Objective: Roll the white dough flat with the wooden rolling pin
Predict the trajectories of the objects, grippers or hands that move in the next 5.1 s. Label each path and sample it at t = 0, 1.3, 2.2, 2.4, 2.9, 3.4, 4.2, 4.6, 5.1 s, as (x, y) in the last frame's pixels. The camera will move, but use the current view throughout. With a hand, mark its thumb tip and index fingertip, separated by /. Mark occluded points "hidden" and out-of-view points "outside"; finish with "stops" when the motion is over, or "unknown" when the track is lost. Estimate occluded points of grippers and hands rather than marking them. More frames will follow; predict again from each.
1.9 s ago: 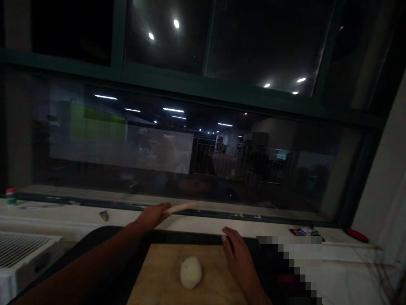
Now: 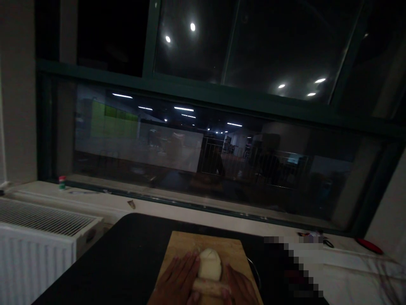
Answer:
wooden rolling pin: (208, 288) (208, 220) (215, 254) (215, 266) (211, 260) (211, 248) (212, 271) (211, 256) (211, 275)
white dough: (209, 268) (209, 230) (212, 260) (212, 268) (212, 268) (212, 263) (212, 278) (214, 273) (212, 282)
wooden cutting board: (206, 273) (209, 242) (211, 266) (210, 269) (211, 277) (210, 263) (211, 275) (210, 273) (212, 279)
left hand: (195, 295)/(202, 263) (199, 213)/(200, 216) (201, 241)/(206, 239) (200, 254)/(206, 244) (198, 256)/(203, 246) (201, 238)/(203, 232) (199, 253)/(206, 249) (198, 243)/(202, 238) (200, 263)/(205, 249)

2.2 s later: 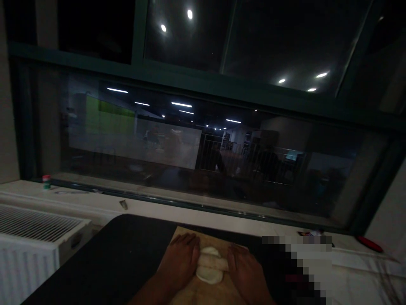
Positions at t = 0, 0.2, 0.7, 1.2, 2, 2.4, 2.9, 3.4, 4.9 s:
wooden rolling pin: (212, 263) (211, 275) (208, 267) (208, 256) (208, 283) (208, 263) (208, 283) outside (203, 303)
white dough: (209, 266) (209, 276) (209, 277) (209, 269) (208, 287) (212, 280) (209, 292) (207, 302) (208, 294)
wooden cutting board: (208, 273) (207, 276) (208, 284) (207, 271) (208, 282) (207, 279) (208, 286) (208, 293) (209, 291)
left hand: (198, 246)/(203, 243) (196, 261)/(203, 249) (193, 264)/(199, 251) (197, 242)/(200, 234) (195, 260)/(202, 253) (194, 247)/(199, 241) (196, 271)/(202, 255) outside/(197, 278) (183, 295)/(196, 268)
right hand: (231, 252)/(226, 248) (231, 268)/(226, 260) (228, 250)/(225, 249) (224, 252)/(220, 244) (227, 273)/(222, 262) (223, 246)/(218, 247) (227, 276)/(224, 264) unknown

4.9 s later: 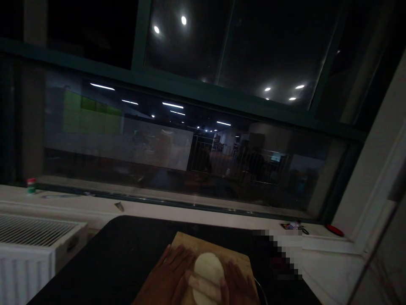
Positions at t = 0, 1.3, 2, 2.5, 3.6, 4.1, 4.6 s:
wooden rolling pin: (203, 286) (201, 276) (200, 239) (201, 241) (199, 237) (200, 238) (203, 254)
white dough: (207, 278) (204, 266) (202, 248) (202, 247) (202, 246) (204, 247) (205, 250)
wooden cutting board: (207, 277) (203, 267) (201, 251) stops
left hand: (186, 279)/(197, 256) (174, 288)/(190, 261) (191, 223)/(193, 225) (190, 230)/(193, 224) (191, 223)/(192, 222) (192, 228)/(192, 222) (194, 250)/(197, 234)
right hand: (222, 283)/(220, 267) (222, 270)/(222, 257) (213, 222)/(210, 226) (214, 232)/(210, 229) (210, 225)/(206, 226) (212, 226)/(208, 222) (215, 251)/(215, 239)

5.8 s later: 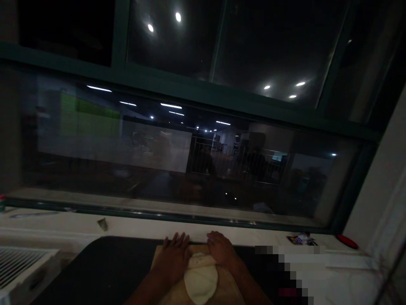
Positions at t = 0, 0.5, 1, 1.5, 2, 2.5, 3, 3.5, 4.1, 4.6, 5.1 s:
wooden rolling pin: (200, 262) (202, 287) outside (201, 277) (201, 253) (203, 269) (201, 301) (197, 271) (197, 258) (202, 283) (195, 274)
white dough: (201, 280) (203, 284) (201, 287) (202, 282) (202, 272) (203, 283) (203, 289) (202, 287) (203, 279) (205, 288) (203, 283)
left hand: (190, 251)/(191, 238) (189, 289)/(195, 262) outside/(188, 300) (194, 266)/(198, 252) (195, 230)/(190, 243) (193, 254)/(194, 244) outside/(196, 291) (186, 265)/(188, 255) (182, 251)/(185, 243) (187, 298)/(194, 271) (186, 287)/(189, 265)
right hand: (210, 241)/(207, 236) (218, 279)/(216, 263) outside/(208, 304) (216, 254)/(212, 255) (213, 224)/(213, 232) (217, 250)/(214, 245) outside/(213, 286) (210, 242)/(207, 248) (204, 231)/(204, 236) (219, 269)/(216, 254) (208, 245)/(203, 240)

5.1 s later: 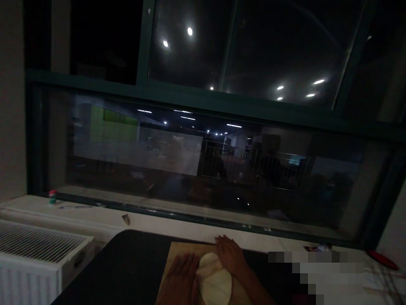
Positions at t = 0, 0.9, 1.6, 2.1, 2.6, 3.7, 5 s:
left hand: (198, 280)/(201, 261) (198, 277)/(203, 256) (199, 260)/(200, 248) (200, 273)/(203, 256) (200, 261)/(201, 248) (201, 285)/(206, 261) (204, 260)/(206, 248)
right hand: (219, 245)/(214, 240) (222, 260)/(220, 249) (214, 239)/(210, 234) (219, 246)/(214, 242) (216, 241)/(212, 237) (222, 264)/(218, 251) (216, 245)/(213, 238)

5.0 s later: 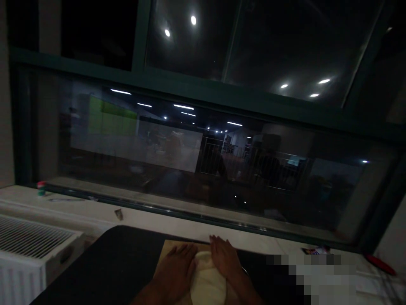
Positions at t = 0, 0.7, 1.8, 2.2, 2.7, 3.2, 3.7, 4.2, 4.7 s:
wooden rolling pin: (202, 264) (199, 278) (203, 267) (202, 253) (200, 287) (200, 286) (198, 253) (202, 282) outside
white dough: (208, 280) (208, 281) (210, 283) (207, 283) (207, 288) stops
left hand: (197, 261)/(200, 248) (197, 291)/(204, 262) (204, 266)/(204, 251) (201, 248)/(200, 239) outside/(209, 285) outside/(210, 281) (194, 252)/(195, 240) (191, 271)/(194, 252) outside/(190, 289)
right hand: (212, 245)/(208, 238) (219, 273)/(218, 258) (212, 247)/(209, 239) (211, 238)/(209, 233) (223, 301)/(225, 276) (220, 278)/(217, 262) (210, 240)/(208, 234) (224, 270)/(222, 258) outside/(220, 299)

